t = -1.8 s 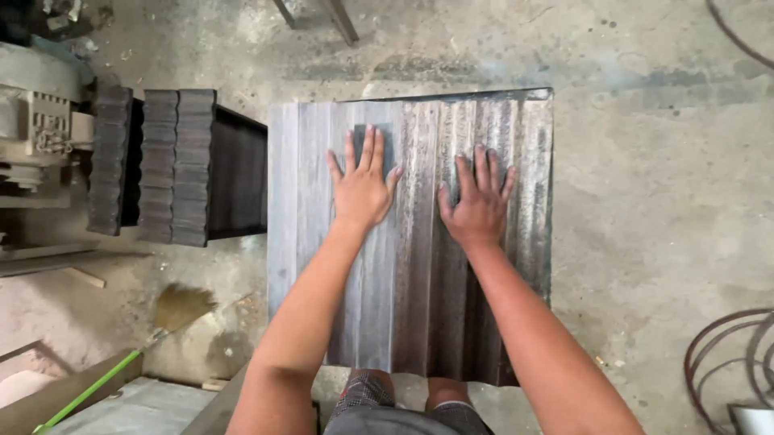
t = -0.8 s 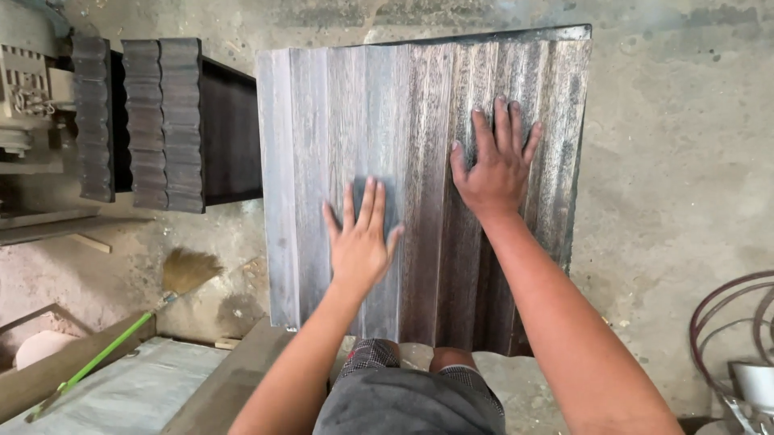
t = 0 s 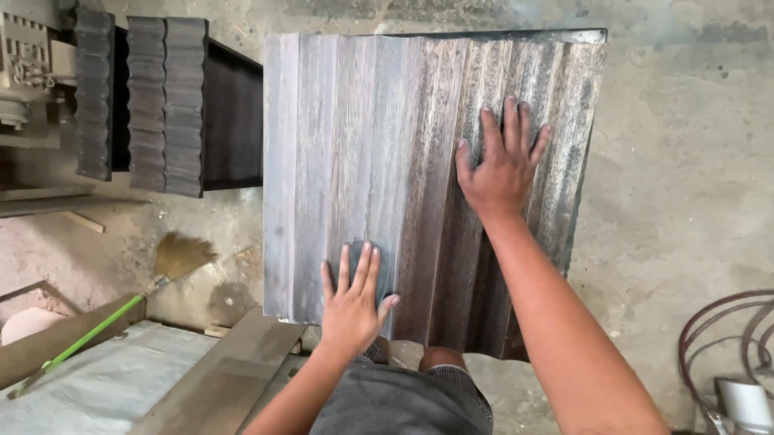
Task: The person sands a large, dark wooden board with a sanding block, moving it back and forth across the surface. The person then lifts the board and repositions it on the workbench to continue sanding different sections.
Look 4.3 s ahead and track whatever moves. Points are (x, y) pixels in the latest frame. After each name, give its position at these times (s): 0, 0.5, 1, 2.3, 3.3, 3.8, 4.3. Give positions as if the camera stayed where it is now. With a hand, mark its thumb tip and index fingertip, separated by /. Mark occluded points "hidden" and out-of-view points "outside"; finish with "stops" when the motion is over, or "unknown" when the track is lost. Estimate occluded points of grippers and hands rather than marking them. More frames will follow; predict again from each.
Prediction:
dark gray sanding pad: (362, 262) (362, 241) (363, 320) (370, 234) (368, 219) (370, 177) (375, 216)
left hand: (400, 297)/(377, 251) (398, 269)/(382, 222) (344, 309)/(351, 316) (361, 153)/(370, 113) (355, 145)/(361, 102) stops
right hand: (464, 143)/(483, 109) (466, 142)/(485, 109) (377, 343)/(378, 296) (336, 250)/(359, 216) (337, 239)/(359, 204) (335, 199)/(360, 165) (341, 236)/(370, 198)

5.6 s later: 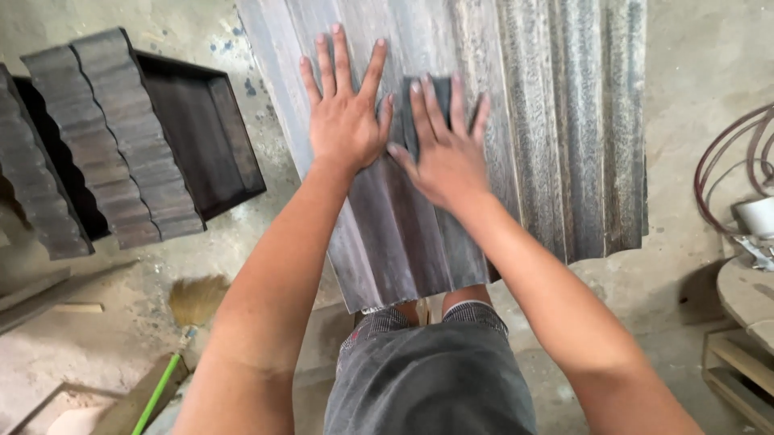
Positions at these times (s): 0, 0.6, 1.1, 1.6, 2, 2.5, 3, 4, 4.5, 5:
dark gray sanding pad: (428, 103) (445, 190) (437, 163) (397, 17) outside (400, 33) (397, 42) (467, 247) outside hidden
left hand: (393, 93)/(381, 38) (392, 90)/(373, 33) (368, 69)/(332, 25) (367, 71)/(332, 27) (368, 72)/(334, 29) (366, 72)/(333, 28) (363, 71)/(332, 28) (364, 68)/(337, 22) (363, 68)/(336, 23) (368, 71)/(340, 22)
right hand: (386, 147)/(416, 84) (426, 224)/(430, 186) (410, 203)/(420, 154) (367, 62)/outside (359, 9)/outside (375, 80)/(383, 15) (422, 98)/(370, 30) (449, 281)/(454, 239) (367, 5)/outside unknown

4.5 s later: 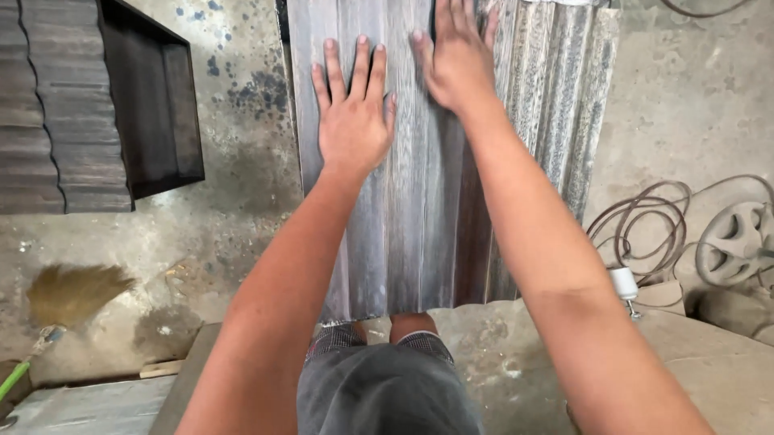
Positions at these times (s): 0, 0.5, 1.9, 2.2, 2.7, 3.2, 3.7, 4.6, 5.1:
dark gray sanding pad: (450, 17) hidden (525, 361) (516, 365) (475, 225) (476, 244) (478, 275) (481, 276) (471, 199)
left hand: (394, 93)/(379, 46) (396, 96)/(383, 46) (410, 371)/(422, 363) (510, 397)/(517, 328) (490, 260)/(492, 219) (508, 265)/(488, 230) (512, 284)/(490, 255) (513, 282)/(490, 250) (513, 213)/(484, 177)

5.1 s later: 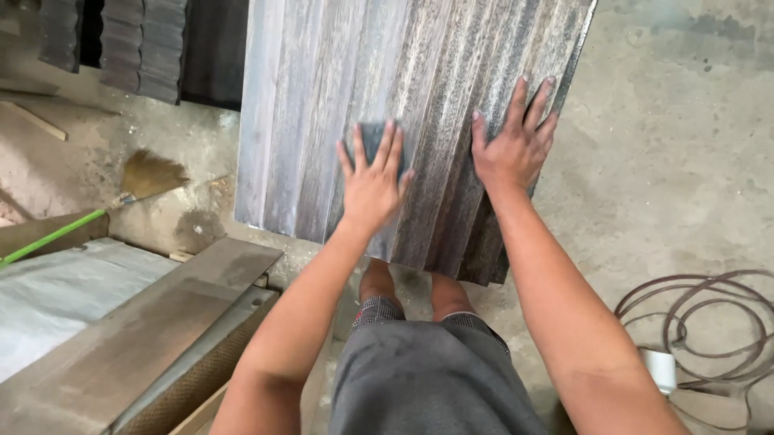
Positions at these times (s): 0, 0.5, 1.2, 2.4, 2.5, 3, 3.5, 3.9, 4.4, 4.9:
dark gray sanding pad: (375, 144) (379, 140) (382, 145) (394, 78) (403, 46) (401, 112) (397, 130) (395, 147) (407, 99) (399, 123)
left hand: (415, 171)/(398, 128) (408, 167)/(399, 124) (403, 168)/(399, 127) (429, 110)/(414, 67) (438, 89)/(424, 44) (434, 150)/(418, 108) (431, 161)/(414, 117) (430, 169)/(413, 126) (441, 138)/(421, 93) (432, 163)/(416, 115)

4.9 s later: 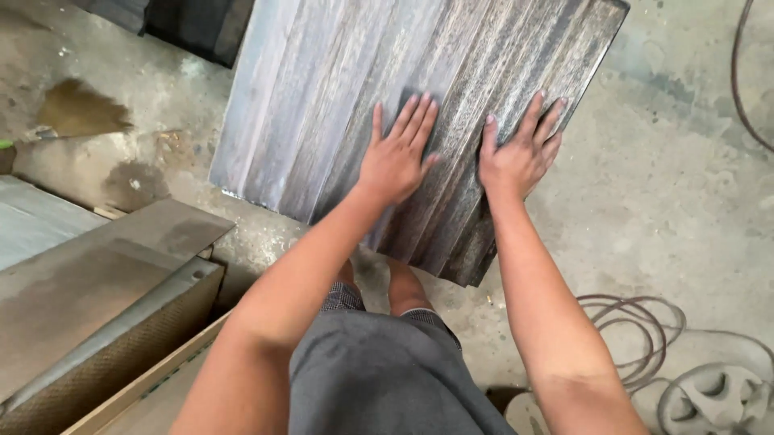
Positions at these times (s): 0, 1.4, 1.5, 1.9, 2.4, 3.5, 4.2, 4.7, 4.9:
dark gray sanding pad: (415, 112) (289, 295) (312, 281) (331, 216) (379, 217) (429, 117) (418, 136) (422, 123) (415, 139)
left hand: (439, 160)/(434, 108) (281, 302)/(282, 284) (300, 289)/(299, 274) (302, 230)/(322, 195) (355, 89)/(383, 64) (379, 80)/(396, 29) stops
right hand: (491, 121)/(541, 94) (438, 187)/(471, 151) (374, 264)/(383, 223) (335, 243)/(339, 225) (356, 229)/(377, 199) (402, 132)/(426, 109) (394, 150)/(419, 123) (397, 145)/(418, 118) (388, 155)/(412, 128)

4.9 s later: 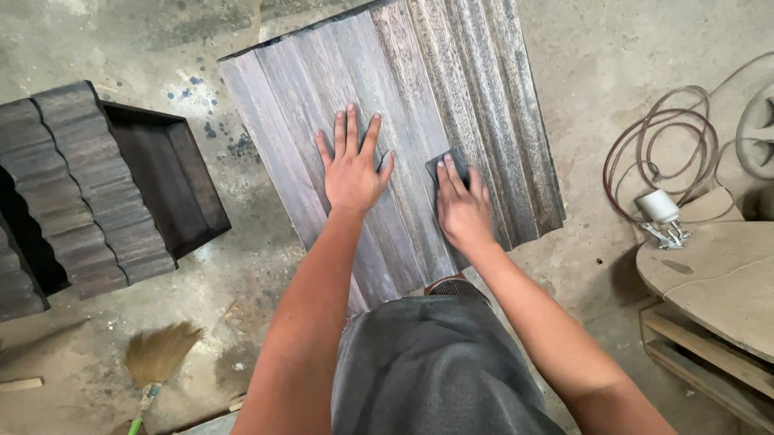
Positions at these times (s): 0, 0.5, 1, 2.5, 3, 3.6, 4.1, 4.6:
dark gray sanding pad: (447, 169) (440, 149) (431, 145) (435, 159) (404, 82) (386, 23) (402, 83) (410, 90)
right hand: (439, 195)/(438, 164) (434, 180)/(433, 150) (421, 179)/(419, 145) (401, 206)/(420, 154) (365, 121)/(389, 71) (345, 71)/(374, 19) (365, 118)/(389, 67) (372, 126)/(397, 77)

